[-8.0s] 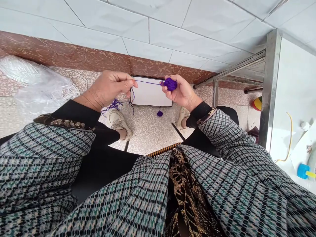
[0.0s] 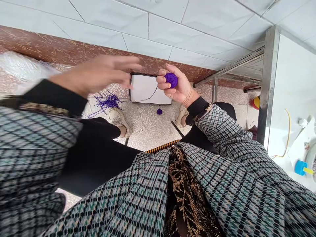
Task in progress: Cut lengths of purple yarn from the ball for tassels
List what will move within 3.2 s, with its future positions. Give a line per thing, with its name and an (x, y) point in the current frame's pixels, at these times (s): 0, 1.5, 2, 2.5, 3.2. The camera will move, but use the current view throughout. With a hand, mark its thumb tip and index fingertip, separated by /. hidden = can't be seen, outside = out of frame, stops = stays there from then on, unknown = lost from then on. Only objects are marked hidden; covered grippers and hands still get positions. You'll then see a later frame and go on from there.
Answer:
purple yarn ball: (171, 80) (170, 78) (168, 76) (167, 74) (163, 77)
left hand: (132, 82)/(140, 63) (147, 83)/(151, 87) unknown
right hand: (165, 65)/(164, 72) (162, 58)/(159, 70) unknown

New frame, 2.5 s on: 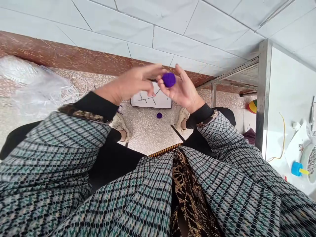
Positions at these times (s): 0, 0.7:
left hand: (150, 88)/(160, 69) (150, 86)/(150, 89)
right hand: (169, 59)/(163, 69) (159, 63)/(161, 73)

